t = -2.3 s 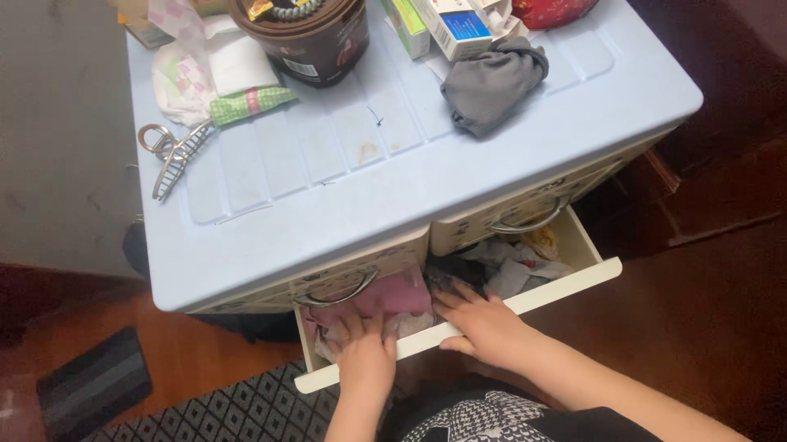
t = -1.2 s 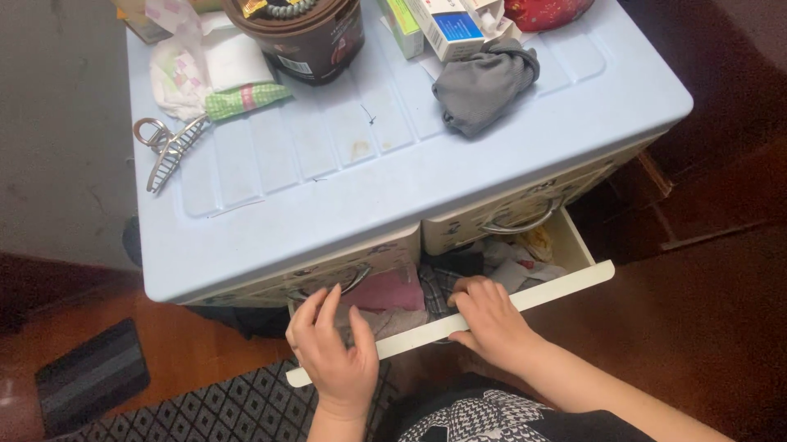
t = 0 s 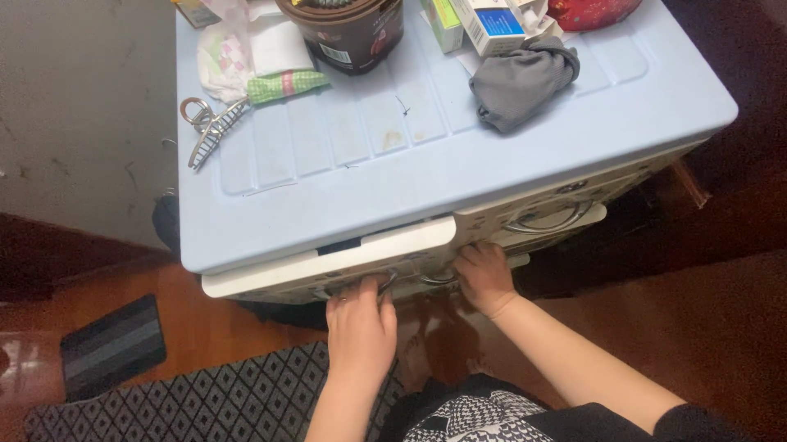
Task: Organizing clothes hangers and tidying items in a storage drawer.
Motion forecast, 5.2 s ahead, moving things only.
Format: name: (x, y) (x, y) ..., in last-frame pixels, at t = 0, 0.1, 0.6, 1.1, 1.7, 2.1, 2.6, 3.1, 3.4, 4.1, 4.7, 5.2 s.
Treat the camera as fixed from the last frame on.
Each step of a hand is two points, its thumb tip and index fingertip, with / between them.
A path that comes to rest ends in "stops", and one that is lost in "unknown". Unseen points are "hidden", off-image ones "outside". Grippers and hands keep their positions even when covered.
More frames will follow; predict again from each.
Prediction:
wide cream drawer: (443, 270) (456, 274) (505, 276) stops
small cream drawer with lock: (332, 268) (335, 276) (363, 323) (378, 335) (376, 363) stops
brown zippered wallet: hidden hidden (318, 314) (318, 314) (329, 327) (332, 325) (332, 319) (334, 318) (333, 314) (349, 320) (355, 322) (356, 322)
left hand: (385, 299)/(381, 284) (386, 319)/(384, 302) (405, 400)/(409, 359) outside (315, 362)/(321, 333) (325, 349)/(324, 321) (335, 346)/(324, 317) (338, 346)/(327, 315) (343, 343)/(335, 312) (337, 343)/(339, 309) (332, 341)/(339, 309) (334, 340)/(345, 316)
right hand: (463, 273)/(455, 264) (476, 286)/(470, 273) (504, 329)/(486, 310) (497, 389)/(488, 384) (502, 410)/(500, 414) (498, 385)/(494, 384) (482, 380)/(477, 375) (463, 379)/(459, 374) (410, 349)/(381, 338) (409, 323)/(358, 303) (407, 317)/(390, 308) (408, 315)/(384, 309)

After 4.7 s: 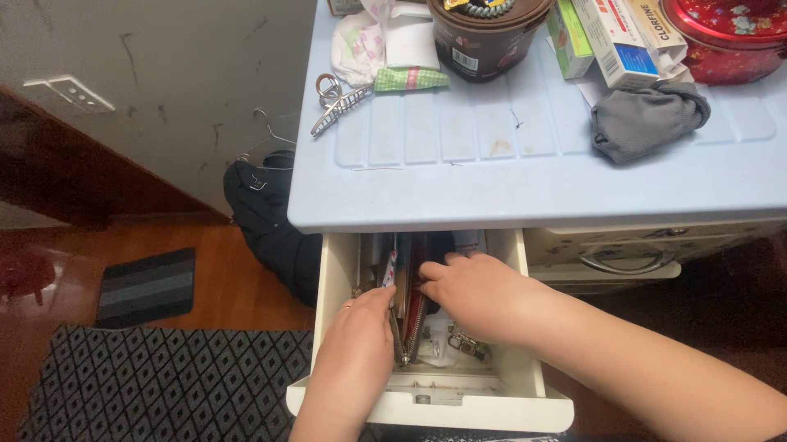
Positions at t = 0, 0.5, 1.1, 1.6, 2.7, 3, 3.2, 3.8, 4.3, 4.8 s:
left hand: (381, 314)/(389, 286) (384, 313)/(394, 293) (384, 316)/(393, 296) (375, 318)/(389, 293) (381, 316)/(396, 298) (381, 321)/(393, 303) (375, 315)/(386, 300) (380, 323)/(394, 303) (382, 324)/(391, 311) (382, 317)/(384, 302)
right hand: (454, 306)/(437, 295) (456, 304)/(431, 295) (464, 304)/(420, 284) (463, 302)/(427, 285) (455, 303)/(397, 286) (459, 303)/(396, 286) (460, 305)/(395, 286) (453, 300)/(398, 275) (454, 297)/(417, 285) (456, 299)/(418, 283)

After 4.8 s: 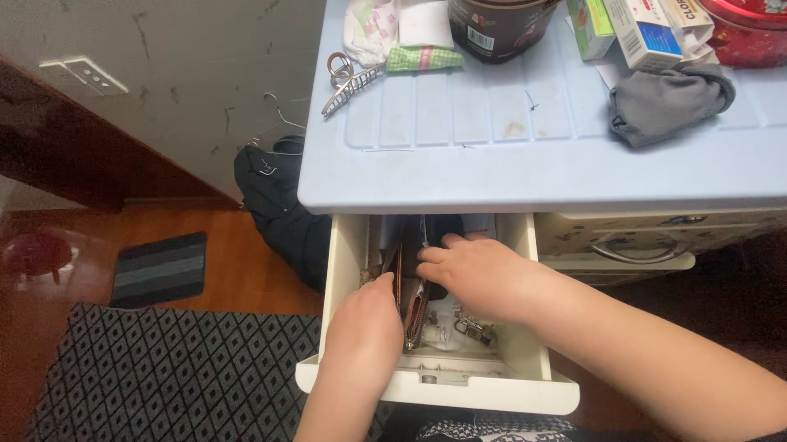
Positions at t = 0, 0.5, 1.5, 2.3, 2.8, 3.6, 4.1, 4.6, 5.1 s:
left hand: (387, 301)/(390, 287) (380, 301)/(388, 276) (383, 301)/(393, 267) (381, 310)/(401, 278) (382, 303)/(389, 289) (382, 300)/(393, 285) (379, 303)/(385, 300) (374, 304)/(381, 299) (380, 299)/(388, 292)
right hand: (463, 286)/(424, 269) (466, 286)/(418, 268) (466, 284)/(428, 270) (461, 288)/(413, 269) (457, 289)/(414, 273) (460, 285)/(400, 275) (456, 287)/(411, 284) (453, 294)/(429, 290) (464, 297)/(435, 293)

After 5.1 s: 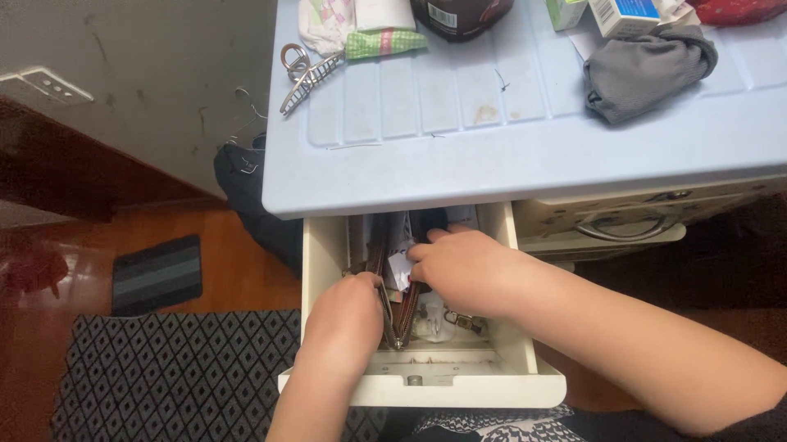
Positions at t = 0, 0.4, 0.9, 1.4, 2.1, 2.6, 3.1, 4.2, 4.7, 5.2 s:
left hand: (367, 295)/(376, 286) (374, 297)/(378, 288) (377, 296)/(394, 271) (378, 301)/(399, 272) (379, 305)/(396, 275) (385, 302)/(404, 286) (404, 303)/(383, 295) (377, 308)/(379, 294) (399, 298)/(397, 282) (384, 296)/(388, 281)
right hand: (452, 287)/(423, 285) (442, 284)/(435, 283) (456, 286)/(400, 276) (448, 283)/(414, 281) (453, 283)/(423, 282) (454, 283)/(410, 272) (449, 279)/(396, 272) (459, 267)/(416, 254) (452, 276)/(403, 263) (465, 280)/(440, 274)

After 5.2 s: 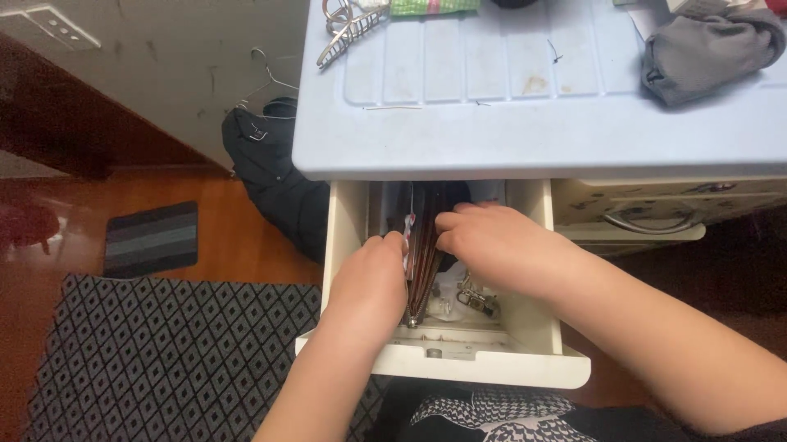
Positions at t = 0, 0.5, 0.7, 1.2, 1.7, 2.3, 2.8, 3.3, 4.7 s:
small cream drawer with lock: (440, 287) (440, 287) (440, 287) (440, 287) (440, 287) (440, 287) (440, 287) (440, 287) (446, 231)
brown zippered wallet: (416, 255) (399, 245) (399, 244) (397, 250) (394, 301) stops
navy cloth pouch: (450, 198) (450, 198) (450, 198) (436, 232) (448, 259) (465, 256) (535, 263) (479, 220) hidden
left hand: (392, 271)/(396, 257) (385, 269)/(395, 241) (385, 265)/(386, 254) (378, 263)/(378, 242) (444, 271)/(432, 213) (436, 253)/(428, 198) (437, 251)/(443, 239) (437, 213)/(442, 215) (437, 286)/(398, 185)
right hand: (477, 261)/(450, 253) (471, 266)/(408, 252) (476, 239)/(436, 220) (472, 234)/(437, 222) (431, 243)/(417, 227) (465, 261)/(460, 240) (501, 212)/(515, 211) (530, 250)/(531, 212) (541, 252)/(584, 167)

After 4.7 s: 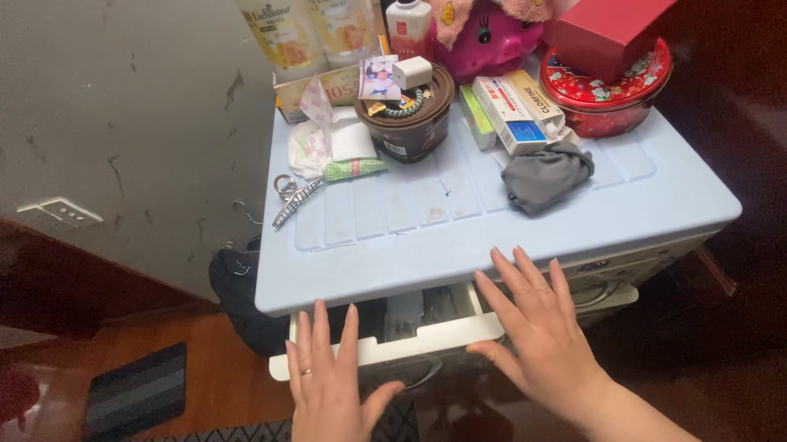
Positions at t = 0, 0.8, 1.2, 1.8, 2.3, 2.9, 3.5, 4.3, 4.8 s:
small cream drawer with lock: (391, 340) (387, 326) (398, 327) stops
pink and white wrapper: (316, 106) (316, 106) (316, 106) (316, 106) (316, 106) (316, 106) (316, 106) (366, 114) (276, 125)
left hand: (400, 391)/(353, 303) (374, 335)/(343, 288) (375, 324)/(343, 284) (373, 322)/(343, 285) (372, 319)/(343, 290) (372, 316)/(340, 284) (272, 416)/(274, 383) (243, 346)/(248, 330) (255, 217)/(257, 182)
right hand: (472, 348)/(481, 276) (457, 311)/(473, 263) (453, 300)/(472, 259) (456, 295)/(471, 257) (457, 291)/(471, 259) (450, 294)/(465, 257) (391, 273)/(399, 258) (400, 117)/(416, 91) (317, 124)/(324, 119)

